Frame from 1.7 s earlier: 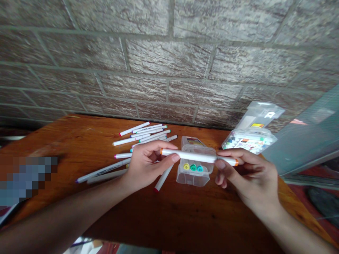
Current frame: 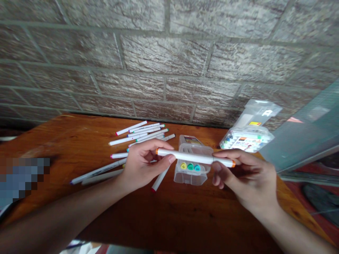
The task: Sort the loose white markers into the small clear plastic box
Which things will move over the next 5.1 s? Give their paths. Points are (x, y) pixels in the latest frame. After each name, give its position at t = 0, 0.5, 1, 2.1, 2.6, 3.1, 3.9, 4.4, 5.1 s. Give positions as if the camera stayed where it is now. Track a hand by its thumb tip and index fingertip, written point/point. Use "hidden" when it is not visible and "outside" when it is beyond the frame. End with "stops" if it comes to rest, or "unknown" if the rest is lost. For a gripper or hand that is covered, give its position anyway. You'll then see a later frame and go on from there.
white marker with orange ends: (195, 158) (195, 159) (196, 158) (197, 157) (196, 154) (195, 150) stops
left hand: (175, 156)/(173, 153) (176, 156)/(175, 153) (175, 156)/(175, 153) (176, 154)/(175, 152) (168, 149)/(173, 145) (164, 144)/(171, 142) (160, 139)/(170, 139) (159, 141)/(170, 139) (162, 145)/(172, 140)
right hand: (211, 162)/(212, 158) (210, 162)/(213, 158) (211, 162)/(214, 157) (216, 159)/(215, 156) (220, 156)/(214, 151) (226, 152)/(221, 148) (233, 149)/(220, 147) (233, 148)/(222, 147) (229, 153)/(222, 149)

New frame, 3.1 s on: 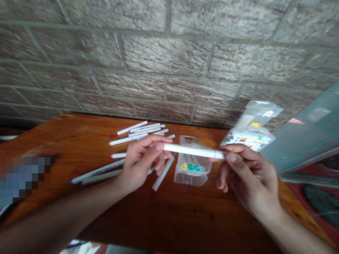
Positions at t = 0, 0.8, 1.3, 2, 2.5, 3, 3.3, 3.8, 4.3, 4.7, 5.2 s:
white marker with orange ends: (195, 151) (195, 149) (195, 149) (197, 150) (198, 156) (197, 158) stops
left hand: (164, 145)/(171, 142) (160, 139)/(170, 140) (159, 141)/(171, 140) (162, 145)/(172, 141) (174, 154)/(173, 150) (177, 160)/(172, 157) (179, 159)/(172, 156) (178, 160)/(171, 156) (176, 156)/(172, 153) (179, 159)/(172, 154) (178, 156)/(174, 154)
right hand: (227, 153)/(221, 149) (233, 150)/(220, 147) (234, 149)/(223, 148) (229, 153)/(223, 150) (215, 160)/(222, 156) (214, 162)/(221, 158) (215, 161)/(221, 157) (209, 169)/(220, 160) (212, 165)/(219, 161) (209, 165)/(219, 162) (214, 164)/(220, 162)

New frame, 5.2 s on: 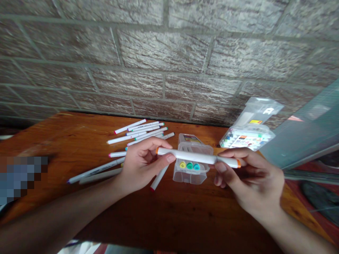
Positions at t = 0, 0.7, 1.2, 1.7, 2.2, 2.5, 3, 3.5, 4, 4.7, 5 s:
white marker with orange ends: (198, 157) (197, 152) (195, 149) (195, 148) (196, 149) (196, 149) (196, 150) (197, 151) (197, 154) (196, 158) (197, 158)
left hand: (177, 155)/(172, 152) (166, 146)/(172, 142) (161, 141)/(171, 139) (160, 140)/(171, 138) (160, 140)/(169, 139) (159, 139)/(169, 138) (159, 138)/(169, 139) (162, 141)/(168, 141) (171, 148)/(173, 146) (175, 160)/(173, 154) (174, 159)/(174, 154)
right hand: (213, 162)/(219, 160) (223, 153)/(218, 149) (232, 152)/(221, 143) (236, 149)/(222, 143) (237, 149)/(222, 144) (237, 148)/(221, 143) (237, 148)/(222, 146) (235, 150)/(223, 154) (226, 153)/(222, 155) (213, 160)/(219, 159) (215, 159)/(219, 157)

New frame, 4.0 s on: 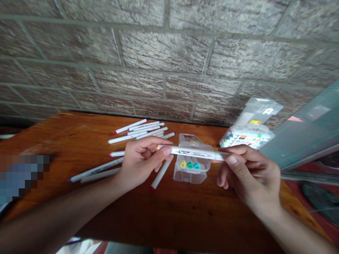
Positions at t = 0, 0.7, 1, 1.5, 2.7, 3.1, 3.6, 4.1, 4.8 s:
left hand: (172, 148)/(173, 146) (175, 159)/(174, 153) stops
right hand: (226, 153)/(222, 154) (213, 159)/(219, 158) (215, 159)/(219, 157) (212, 160)/(219, 158) (215, 158)/(219, 157) (212, 161)/(217, 161) stops

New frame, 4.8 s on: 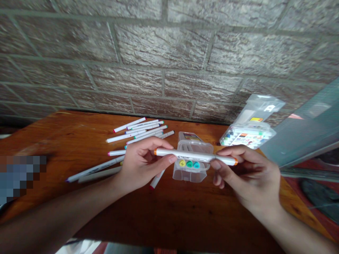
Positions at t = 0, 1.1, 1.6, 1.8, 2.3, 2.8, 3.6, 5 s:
white marker with orange ends: (195, 157) (197, 156) (197, 155) (198, 154) (198, 153) (197, 151) (196, 148) (196, 147)
left hand: (176, 157)/(174, 152) (175, 154)/(173, 150) (175, 153)/(173, 150) (174, 151)/(173, 148) (172, 149)/(174, 147) (169, 147)/(174, 143) (162, 142)/(172, 137) (159, 140)/(171, 138)
right hand: (210, 160)/(217, 157) (213, 158)/(219, 156) (214, 156)/(219, 155) (215, 156)/(219, 155) (220, 155)/(220, 153) (225, 153)/(221, 150) (232, 149)/(221, 144) (239, 147)/(225, 143)

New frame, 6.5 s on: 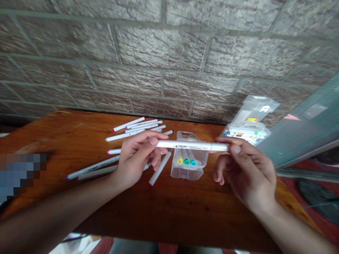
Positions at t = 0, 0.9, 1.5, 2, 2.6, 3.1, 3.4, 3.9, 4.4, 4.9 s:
white marker with orange ends: (193, 145) (190, 143) (197, 71) (191, 57) (201, 84) (200, 74) (208, 85) (209, 90) (210, 92) (210, 94)
left hand: (160, 139)/(167, 138) (167, 147)/(169, 139) unknown
right hand: (230, 143)/(218, 139) (223, 143)/(218, 136) (231, 102)/(232, 93) (196, 85)/(193, 81) (194, 94)/(194, 92) (192, 96)/(189, 96) (190, 91)/(189, 92) (192, 92)/(189, 90) (196, 92)/(193, 93) (197, 91)/(193, 94)

